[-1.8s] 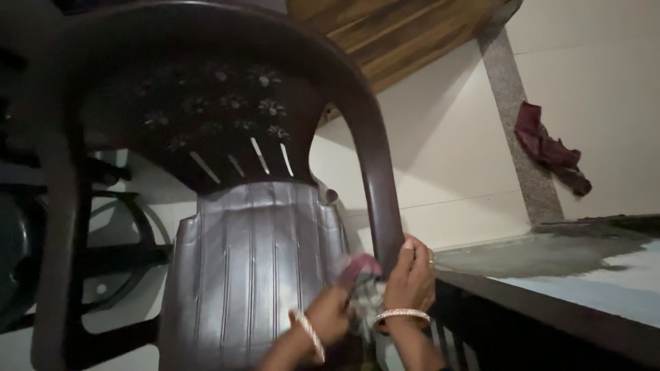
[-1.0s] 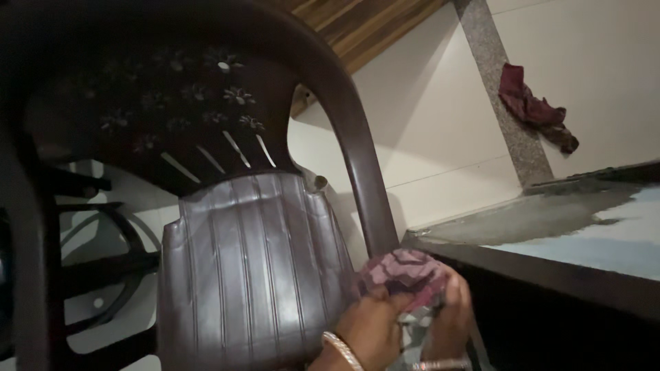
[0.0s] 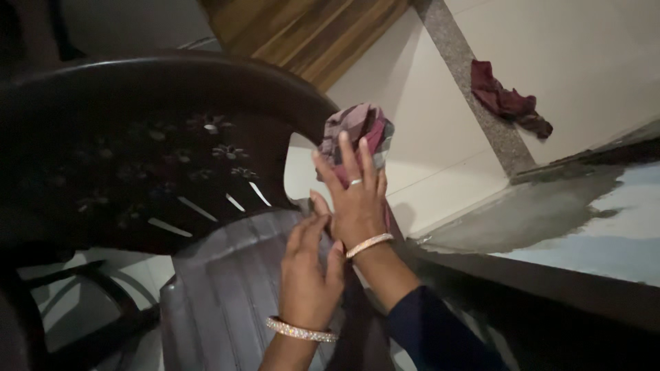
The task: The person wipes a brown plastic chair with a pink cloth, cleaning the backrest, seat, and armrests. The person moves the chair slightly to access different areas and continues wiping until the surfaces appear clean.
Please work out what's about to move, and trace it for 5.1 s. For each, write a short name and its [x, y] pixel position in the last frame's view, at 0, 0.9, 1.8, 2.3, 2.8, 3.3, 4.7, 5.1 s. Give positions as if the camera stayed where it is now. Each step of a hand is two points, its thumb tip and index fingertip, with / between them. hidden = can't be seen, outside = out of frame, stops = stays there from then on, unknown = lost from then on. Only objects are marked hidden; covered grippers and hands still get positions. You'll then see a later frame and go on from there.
pink checked cloth: [356, 142] [408, 272] [411, 333] [390, 319] [385, 335] hidden [233, 255] [274, 230]
left hand: [338, 246]/[324, 215] [366, 269]/[362, 243] [429, 291]/[413, 275] [445, 296]/[431, 284] [445, 296]/[431, 283] [396, 322]/[406, 282] [209, 300]/[202, 262] [205, 301]/[203, 260]
right hand: [313, 195]/[315, 156] [381, 301]/[382, 288] [426, 339]/[430, 313] [404, 296]/[390, 300] [341, 342]/[355, 332] outside/[339, 334] [232, 309]/[220, 262] [265, 248]/[265, 215]

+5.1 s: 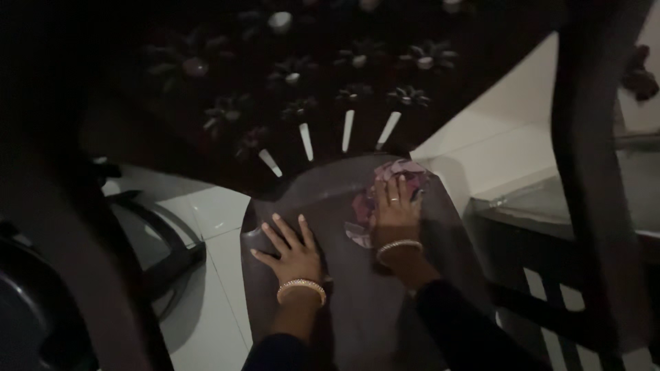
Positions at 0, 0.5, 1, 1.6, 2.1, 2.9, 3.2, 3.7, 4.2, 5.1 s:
pink checked cloth: [388, 194] [304, 187] [395, 170] [398, 174] [323, 186] [360, 232] [301, 251] [382, 187] [276, 254] [309, 208]
left hand: [298, 260]/[298, 216] [305, 260]/[296, 215] [306, 264]/[293, 210] [316, 270]/[295, 208] [309, 262]/[288, 220] [278, 302]/[247, 277] [284, 299]/[247, 276] [277, 287]/[236, 279] [261, 278]/[240, 282] [262, 287]/[241, 296]
right hand: [372, 212]/[381, 175] [314, 228]/[285, 191] [352, 199]/[369, 160] [379, 194]/[391, 158] [294, 207]/[317, 164] [389, 234]/[380, 209] [297, 288]/[282, 256] [363, 215]/[367, 182] [288, 285]/[265, 257] [306, 233]/[294, 208]

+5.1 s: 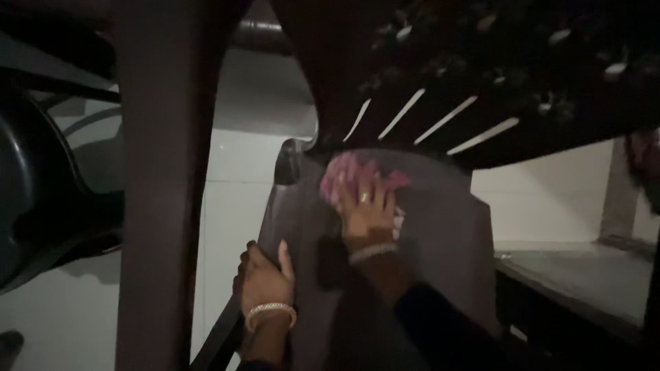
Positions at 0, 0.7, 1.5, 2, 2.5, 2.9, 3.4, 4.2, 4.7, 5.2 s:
pink checked cloth: [358, 183] [322, 246] [316, 211] [416, 211] [376, 167] [448, 230] [435, 181] [378, 204] [439, 265] [317, 237]
left hand: [282, 243]/[251, 244] [282, 245]/[253, 241] [278, 243]/[255, 239] [278, 239]/[256, 243] [283, 240]/[258, 242] [287, 239]/[262, 242] [285, 240]/[265, 248] [279, 240]/[260, 248] [277, 243]/[257, 250] [286, 246]/[252, 236]
right hand: [344, 206]/[343, 177] [317, 277]/[308, 250] [307, 250]/[293, 212] [390, 229]/[399, 206] [356, 200]/[354, 166] [411, 254]/[438, 225] [401, 198]/[422, 169] [354, 226]/[363, 195] [404, 278]/[427, 251] [300, 275]/[298, 236]

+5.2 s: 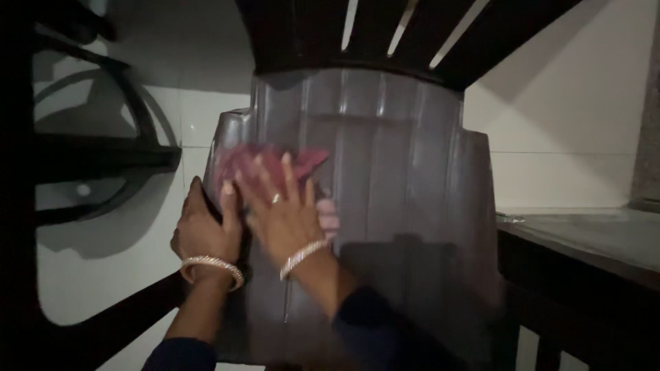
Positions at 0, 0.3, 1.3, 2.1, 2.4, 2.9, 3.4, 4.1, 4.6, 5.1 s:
pink checked cloth: [270, 180] [352, 217] [425, 213] [325, 223] [411, 235] [284, 322] [351, 258] [371, 254] [306, 309] [293, 203]
left hand: [228, 186]/[192, 178] [230, 184]/[196, 176] [228, 186]/[195, 175] [234, 246]/[195, 217] [243, 251]/[199, 221] [249, 254]/[202, 223] [258, 264]/[216, 227] [247, 271]/[228, 234] [238, 275]/[232, 234] [232, 311]/[223, 281]
right hand: [251, 224]/[246, 178] [339, 238]/[333, 211] [397, 235]/[402, 202] [305, 247]/[319, 209] [372, 234]/[396, 214] [248, 354]/[256, 342] [317, 269]/[337, 239] [342, 270]/[350, 240] [275, 344]/[279, 301] [273, 235]/[268, 198]

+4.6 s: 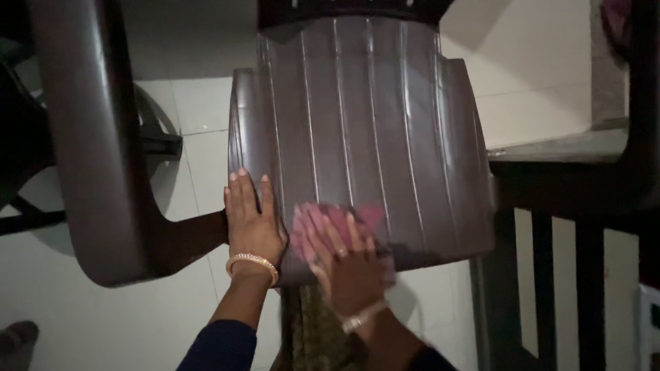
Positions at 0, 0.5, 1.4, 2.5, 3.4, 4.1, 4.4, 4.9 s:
pink checked cloth: [336, 235] [310, 143] [286, 258] [270, 253] [250, 220] [401, 174] [339, 175] [420, 170]
left hand: [271, 212]/[260, 173] [272, 241]/[259, 217] [211, 260]/[205, 249] [226, 255]/[208, 242] [222, 250]/[209, 240] [325, 247]/[296, 178] [313, 242]/[294, 173] [346, 237]/[289, 164]
right hand: [313, 268]/[311, 230] [296, 175]/[286, 141] [272, 280]/[262, 258] [279, 282]/[260, 270] [249, 271]/[240, 247] [389, 211]/[395, 186] [340, 227]/[315, 188] [410, 213]/[394, 183]

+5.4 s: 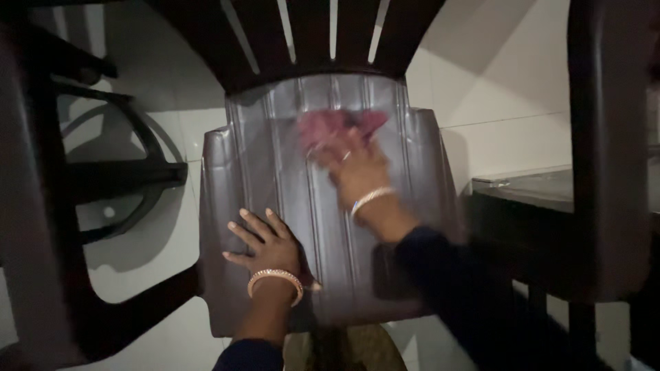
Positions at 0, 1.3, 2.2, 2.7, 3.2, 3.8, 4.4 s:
pink checked cloth: [338, 134] [399, 156] [353, 118] [293, 158] [412, 171] [306, 212] [384, 258]
left hand: [320, 289]/[265, 212] [316, 281]/[262, 205] [260, 226]/[216, 166] [253, 214]/[227, 153] [235, 201]/[226, 149] [241, 198]/[221, 149] [261, 228]/[257, 174]
right hand: [339, 181]/[315, 155] [381, 198]/[373, 160] [329, 166]/[328, 123] [281, 204]/[275, 168] [394, 200]/[389, 177] [304, 244]/[287, 223] [364, 296]/[359, 256]

